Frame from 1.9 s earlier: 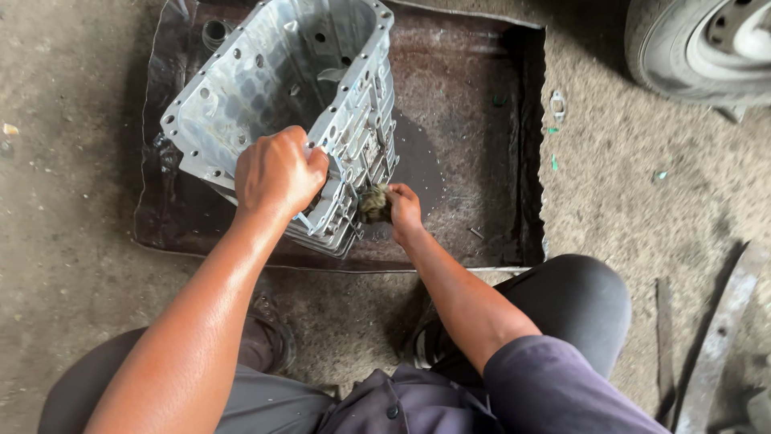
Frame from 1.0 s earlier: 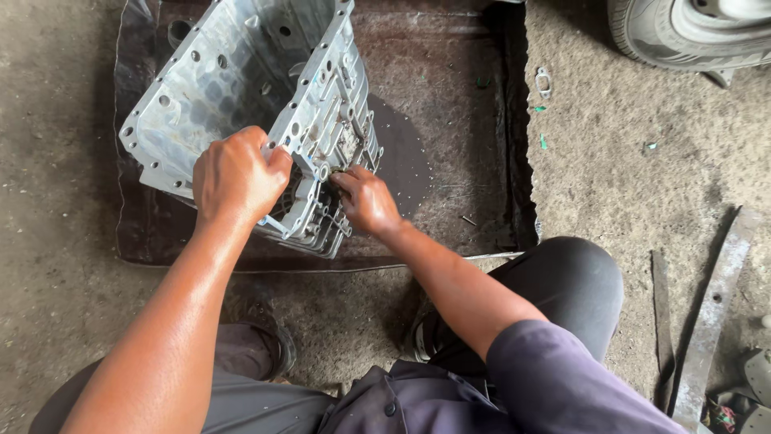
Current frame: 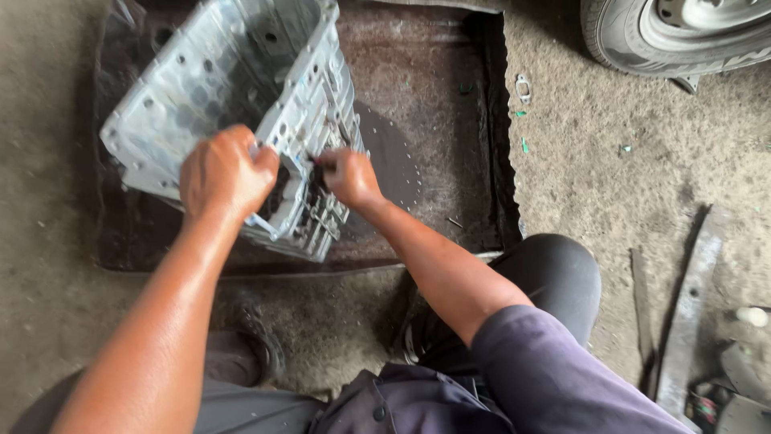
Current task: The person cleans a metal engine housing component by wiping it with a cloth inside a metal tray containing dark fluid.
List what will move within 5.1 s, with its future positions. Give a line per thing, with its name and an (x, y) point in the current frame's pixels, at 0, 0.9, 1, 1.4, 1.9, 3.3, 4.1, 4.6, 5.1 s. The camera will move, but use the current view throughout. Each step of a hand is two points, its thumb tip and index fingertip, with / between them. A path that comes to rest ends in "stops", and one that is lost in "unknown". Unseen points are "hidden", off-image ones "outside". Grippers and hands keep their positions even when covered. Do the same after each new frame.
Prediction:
ribbed silver metal engine housing: (243, 118) (241, 117) (236, 114) (236, 118) (238, 121) (245, 116) (249, 116) (248, 126) (256, 132)
wet greenish crumpled rag: (320, 172) (322, 171) (318, 177) (326, 163) (323, 172) (319, 169) (316, 177) (381, 224) (396, 200)
left hand: (265, 151)/(252, 152) (266, 144)/(248, 149) (262, 140)/(247, 146) (269, 146)/(251, 154) (267, 148)/(250, 159) (262, 148)/(248, 150) (253, 143)/(238, 139) (225, 149)/(213, 148) (221, 146)/(210, 150)
right hand: (327, 172)/(318, 160) (326, 170)/(322, 159) (326, 175)/(317, 159) (331, 167)/(326, 163) (341, 179)/(329, 169) (332, 173)/(325, 166) (329, 182)/(316, 173) (389, 218)/(386, 209) (380, 219)/(377, 214)

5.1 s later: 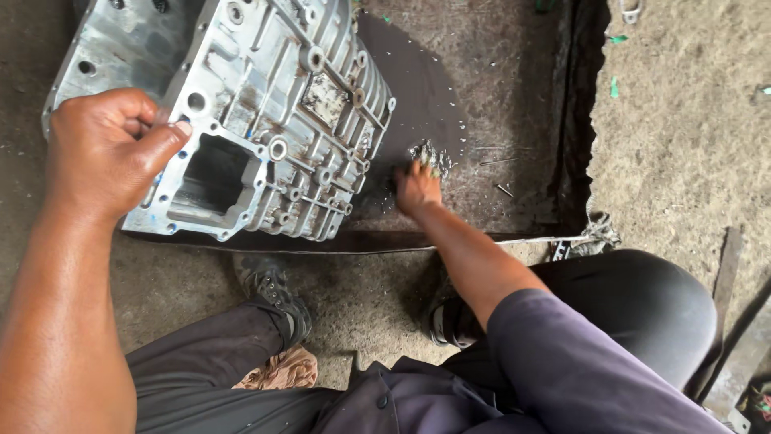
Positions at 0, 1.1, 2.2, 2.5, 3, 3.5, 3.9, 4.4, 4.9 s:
ribbed silver metal engine housing: (229, 102) (221, 83) (226, 72) (206, 81) (194, 103) (234, 107) (267, 111) (251, 88) (199, 62)
wet greenish crumpled rag: (424, 162) (312, 138) (325, 154) (324, 177) (320, 202) (378, 194) (389, 190) (440, 145) (429, 142)
left hand: (184, 125)/(173, 130) (198, 105)/(177, 109) (212, 103)/(193, 104) (212, 101)/(196, 100) (227, 105)/(203, 115) (320, 220)/(297, 128) (278, 232)/(236, 188) (370, 201)/(336, 193) (228, 31)/(169, 34)
right hand: (404, 184)/(402, 176) (320, 146)/(324, 133) (314, 160)/(330, 151) (327, 183)/(332, 162) (317, 218)/(328, 198) (375, 196)/(381, 193) (389, 191)/(391, 185) (432, 150)/(428, 138) (438, 130)/(435, 129)

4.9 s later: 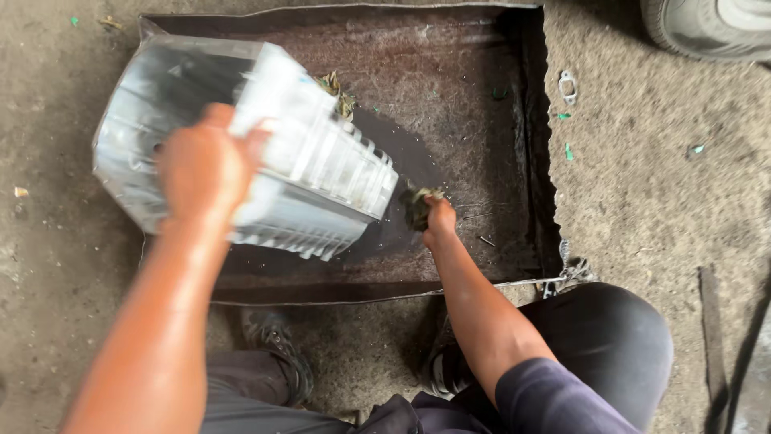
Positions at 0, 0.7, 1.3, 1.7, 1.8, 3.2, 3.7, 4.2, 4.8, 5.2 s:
ribbed silver metal engine housing: (247, 151) (246, 140) (220, 143) (204, 147) (207, 146) (187, 154) (177, 157) (171, 165) (170, 175) (170, 179)
wet greenish crumpled rag: (420, 206) (408, 215) (312, 164) (317, 128) (317, 157) (316, 129) (314, 128) (308, 119) (313, 118) (311, 160)
left hand: (270, 130)/(228, 133) (194, 111)/(162, 133) (182, 108)/(144, 123) (192, 105)/(153, 124) (192, 110)/(152, 127) (185, 107)/(145, 130) (187, 109)/(149, 130) (181, 107)/(142, 126) (182, 113)/(150, 132) (179, 115)/(143, 129)
right hand: (427, 196)/(425, 195) (399, 232)/(400, 229) (313, 174)/(312, 150) (312, 127)/(320, 123) (310, 162)/(320, 159) (311, 134)/(313, 125) (312, 137)/(323, 137) (308, 131)/(320, 125) (320, 127)/(320, 126) (316, 146)/(312, 142)

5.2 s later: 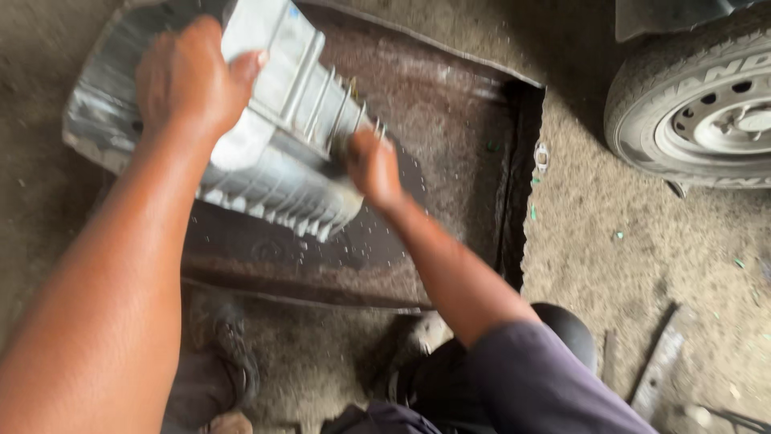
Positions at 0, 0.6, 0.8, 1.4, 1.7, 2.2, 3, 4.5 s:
ribbed silver metal engine housing: (227, 121) (246, 107) (254, 99) (273, 112) (278, 121) (260, 128) (273, 103) (282, 91)
wet greenish crumpled rag: (347, 147) (354, 95) (328, 142) (343, 145) (336, 30) (333, 31) (319, 74) (377, 124)
left hand: (263, 63)/(219, 63) (266, 58)/(223, 62) (269, 52)/(223, 59) (279, 64)/(237, 65) (285, 71)/(250, 88) (289, 76)/(268, 91) (267, 57)/(239, 68) (253, 28)/(215, 45)
right hand: (355, 136)/(355, 131) (351, 106)/(362, 107) (331, 132)/(343, 134) (340, 141)/(354, 147) (328, 35)/(338, 28) (339, 49)/(336, 15) (311, 111)/(318, 73) (376, 117)/(386, 128)

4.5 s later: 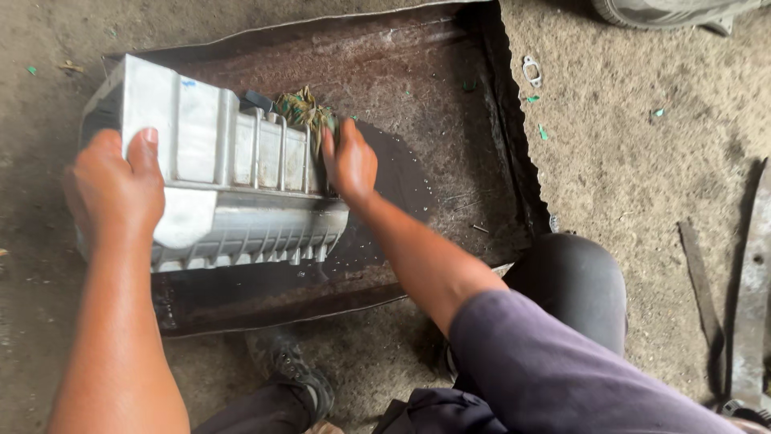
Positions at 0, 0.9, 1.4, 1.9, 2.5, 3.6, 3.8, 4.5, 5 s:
ribbed silver metal engine housing: (211, 171) (203, 170) (198, 169) (209, 170) (238, 161) (230, 150) (246, 156) (273, 137) (261, 161)
wet greenish crumpled rag: (330, 142) (309, 131) (305, 126) (326, 127) (418, 234) (350, 173) (319, 175) (383, 127) (392, 190)
left hand: (150, 136)/(130, 168) (143, 141)/(124, 167) (149, 135)/(126, 159) (144, 139)/(124, 164) (208, 94)/(199, 103) (233, 57)/(225, 66) (227, 62)/(228, 87) (290, 240)/(264, 236) (315, 199)/(290, 210)
right hand: (325, 136)/(341, 140) (319, 128)/(312, 119) (314, 125)/(313, 118) (335, 122)/(339, 118) (409, 244)/(416, 228) (348, 180)/(344, 162) (299, 201)/(296, 165) (358, 140)/(366, 112) (386, 188)/(385, 186)

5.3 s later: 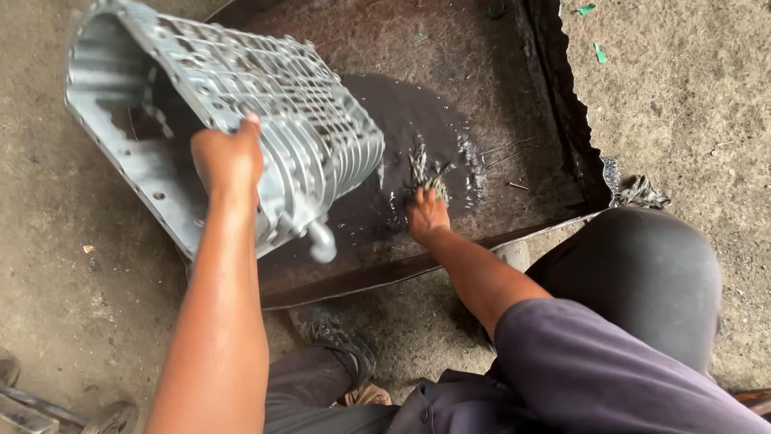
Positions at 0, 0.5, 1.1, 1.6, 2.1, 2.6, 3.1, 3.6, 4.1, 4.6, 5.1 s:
ribbed silver metal engine housing: (229, 133) (222, 149) (210, 126) (218, 155) (254, 167) (198, 177) (208, 198) (214, 181) (225, 169) (219, 177) (207, 181)
wet greenish crumpled rag: (426, 184) (403, 209) (403, 209) (403, 209) (403, 209) (403, 209) (409, 208) (357, 154) (185, 125) (185, 107) (173, 134)
left hand: (254, 117)/(247, 133) (133, 37)/(158, 61) (291, 188)/(247, 174) (261, 164)/(224, 156) (202, 166)/(166, 173) (82, 182)/(78, 193) (108, 219)/(102, 245) (127, 179)/(100, 203) (166, 141)/(115, 160) (166, 149)/(117, 169) (170, 157)/(122, 173)
right hand: (413, 216)/(415, 207) (355, 152)/(356, 163) (295, 139)/(313, 144) (286, 121)/(303, 128) (205, 117)/(255, 123) (392, 125)/(411, 116) (422, 187)/(424, 173) (404, 126)/(395, 119) (290, 104)/(280, 93) (279, 74)/(282, 65) (299, 104)/(274, 67)

